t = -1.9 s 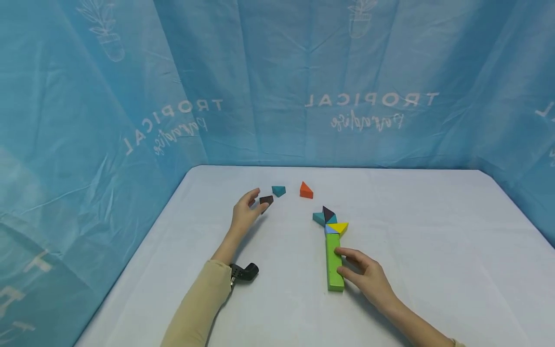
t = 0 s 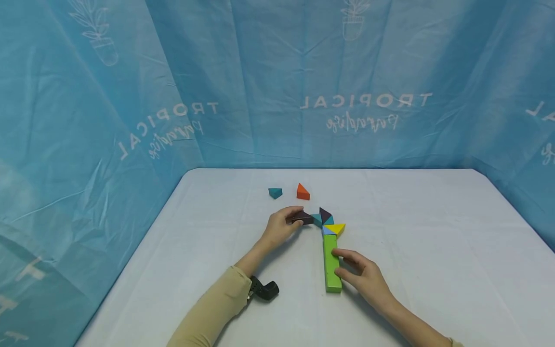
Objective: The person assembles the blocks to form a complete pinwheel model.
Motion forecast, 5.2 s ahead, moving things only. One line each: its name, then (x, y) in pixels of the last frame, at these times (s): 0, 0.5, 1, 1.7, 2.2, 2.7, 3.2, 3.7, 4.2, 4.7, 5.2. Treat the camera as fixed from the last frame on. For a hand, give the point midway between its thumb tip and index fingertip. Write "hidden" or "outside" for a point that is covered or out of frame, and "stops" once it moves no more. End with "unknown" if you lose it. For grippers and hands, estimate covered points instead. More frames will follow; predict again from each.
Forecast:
dark brown triangular block: (302, 218) (304, 223) (309, 223) stops
left hand: (296, 214) (299, 219) (303, 219) (305, 218) (305, 218) (278, 186) (269, 187) stops

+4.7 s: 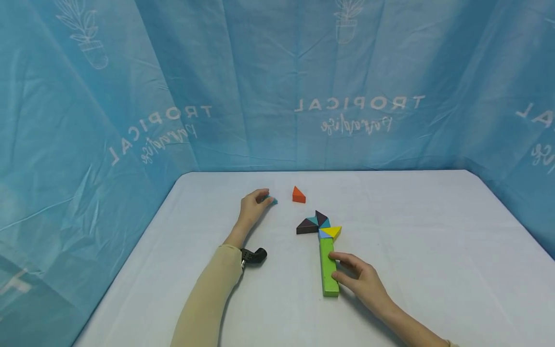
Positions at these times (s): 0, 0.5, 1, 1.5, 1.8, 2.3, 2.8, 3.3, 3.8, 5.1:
teal triangular block: (274, 201) (272, 198) (271, 199) (268, 196) (268, 198) (275, 196) (297, 203) (308, 222) (310, 237) (313, 232)
left hand: (265, 194) (263, 191) (262, 192) (262, 194) (262, 198) (269, 197) (290, 204) (300, 222) (303, 238) (308, 232)

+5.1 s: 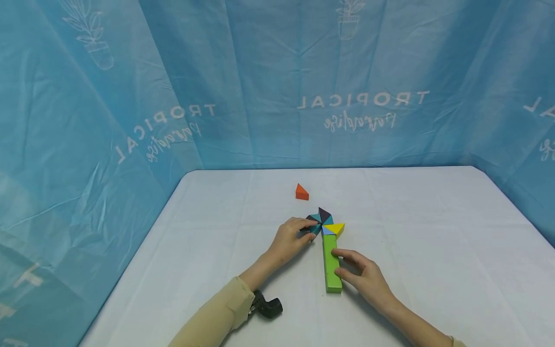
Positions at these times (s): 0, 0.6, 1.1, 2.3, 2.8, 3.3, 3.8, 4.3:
orange triangular block: (302, 193) (302, 193) (302, 193) (298, 190) (297, 189) (297, 194) (311, 217) (315, 230)
left hand: (311, 229) (305, 211) (294, 188) (295, 189) (291, 188) (291, 194) (304, 219) (309, 233)

